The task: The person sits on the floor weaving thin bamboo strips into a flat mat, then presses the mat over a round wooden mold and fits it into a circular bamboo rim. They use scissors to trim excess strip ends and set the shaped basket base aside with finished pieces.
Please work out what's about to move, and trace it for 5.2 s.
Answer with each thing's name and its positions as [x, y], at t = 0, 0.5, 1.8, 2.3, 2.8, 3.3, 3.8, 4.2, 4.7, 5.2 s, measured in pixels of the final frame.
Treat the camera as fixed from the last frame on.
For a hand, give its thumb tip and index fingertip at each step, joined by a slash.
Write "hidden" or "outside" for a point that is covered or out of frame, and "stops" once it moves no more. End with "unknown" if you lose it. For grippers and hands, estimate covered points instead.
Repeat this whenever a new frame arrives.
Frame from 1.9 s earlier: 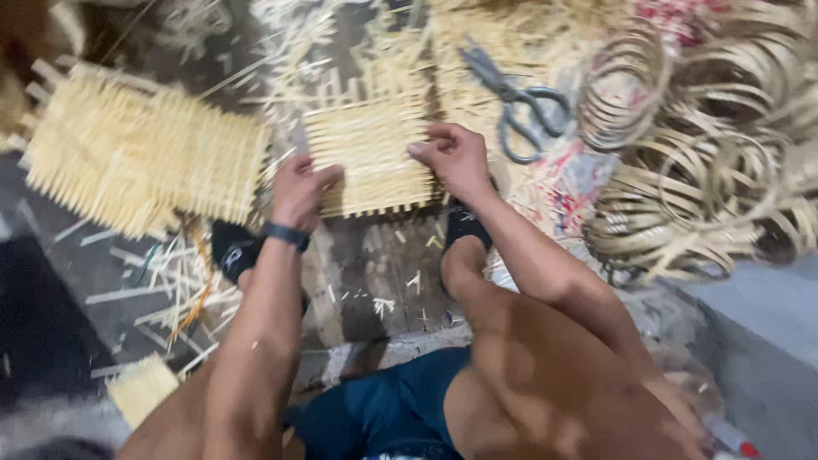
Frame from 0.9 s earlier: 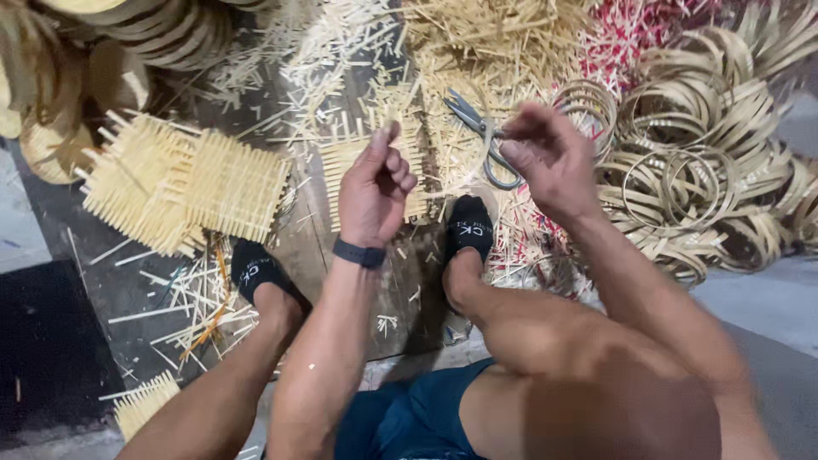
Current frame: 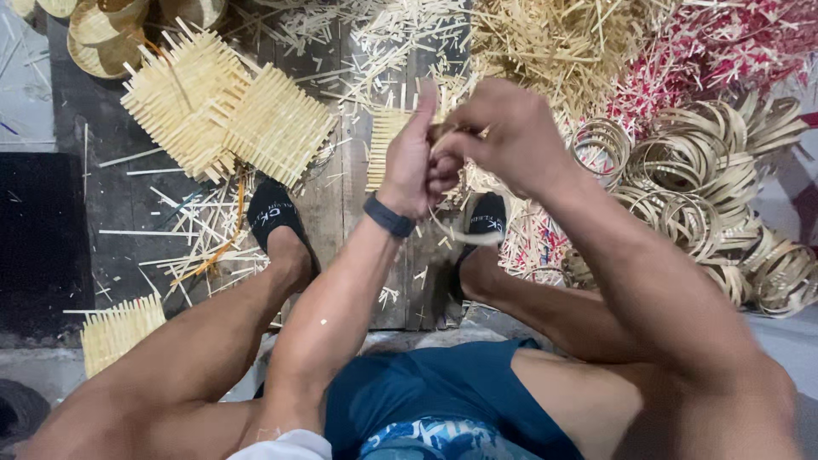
woven bamboo mat: [406, 147] [406, 147] [406, 147] [406, 147] [406, 147] [428, 153] [430, 160] [429, 163] [432, 149] [435, 158]
bamboo rim ring: [468, 192] [436, 162] [418, 167] [415, 165] [418, 167] [420, 168] [423, 170] [423, 172] [420, 149] [419, 165]
round wooden mold: hidden hidden hidden hidden hidden hidden hidden hidden [426, 146] [421, 164]
left hand: [410, 88]/[441, 137] [407, 96]/[403, 119] [387, 164]/[378, 157] [384, 161]/[377, 154] [390, 160]/[382, 154] [426, 126]/[420, 115] [440, 123]/[430, 132] [435, 125]/[420, 138] [419, 169]/[430, 157] [435, 177]/[423, 130]
right hand: [450, 127]/[456, 117] [483, 104]/[479, 136] [452, 163]/[456, 159] [448, 162]/[454, 157] [449, 162]/[455, 159] [442, 172]/[441, 188] [434, 185]/[432, 201] [442, 152]/[446, 164] [585, 149]/[600, 140] [510, 189]/[524, 172]

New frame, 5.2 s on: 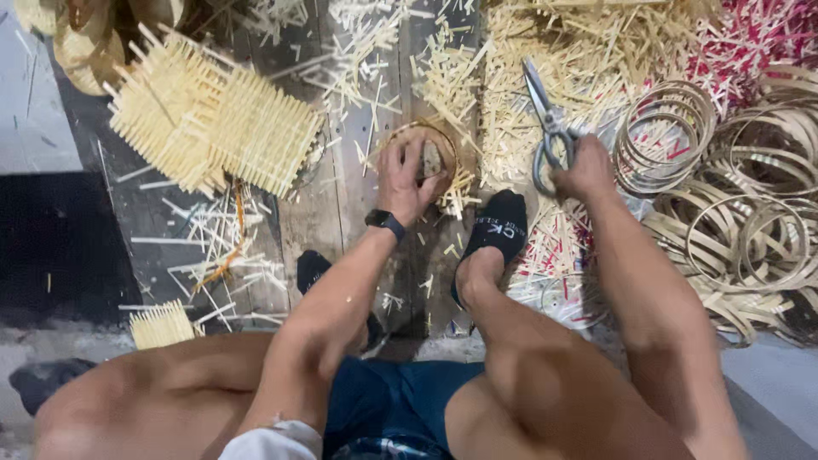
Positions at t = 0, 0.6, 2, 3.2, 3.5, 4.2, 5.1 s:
woven bamboo mat: [428, 162] [440, 146] [425, 150] [426, 150] [427, 154] hidden hidden
bamboo rim ring: [421, 160] [433, 144] [425, 148] [424, 151] [425, 152] [426, 158] [427, 164]
large metal scissors: [552, 126] [509, 145] [493, 134] [494, 137] [489, 135] [490, 145] [490, 147]
left hand: [443, 170]/[422, 118] [449, 181]/[424, 128] [423, 176]/[423, 136] [435, 183]/[430, 137] [434, 185]/[425, 128] [425, 181]/[431, 131] [425, 202]/[451, 175]
right hand: [550, 170]/[570, 147] [513, 172]/[546, 149] [520, 152]/[539, 136] [516, 156]/[538, 144] [516, 158]/[539, 143] [506, 167]/[540, 145] [510, 168]/[536, 153]

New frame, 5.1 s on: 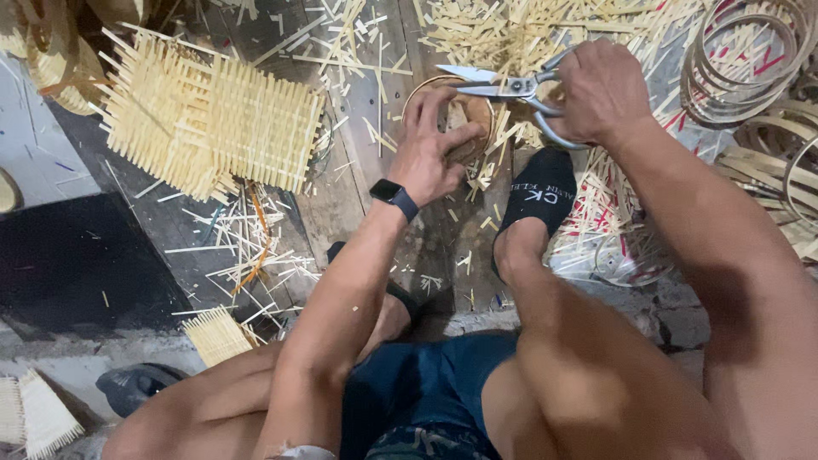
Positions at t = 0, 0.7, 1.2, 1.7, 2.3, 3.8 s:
bamboo rim ring: [449, 120] [470, 129] [470, 117] [464, 114] [434, 108] hidden
round wooden mold: [451, 121] [471, 135] [471, 112] [464, 111] [492, 116] [445, 106]
large metal scissors: [524, 87] [613, 18] stops
woven bamboo mat: [263, 124] [263, 124] [263, 124] [263, 124] [263, 124] [260, 97]
left hand: [452, 165]/[479, 130] [463, 77]/[460, 68] [426, 105]/[438, 102] [435, 133]/[441, 126] [398, 65]/[414, 83] [273, 128]/[279, 127]
right hand: [548, 107]/[581, 82] [503, 117]/[511, 103] [508, 121]/[506, 123] [503, 115]/[504, 123] [509, 109]/[500, 118] [497, 102]/[490, 111]

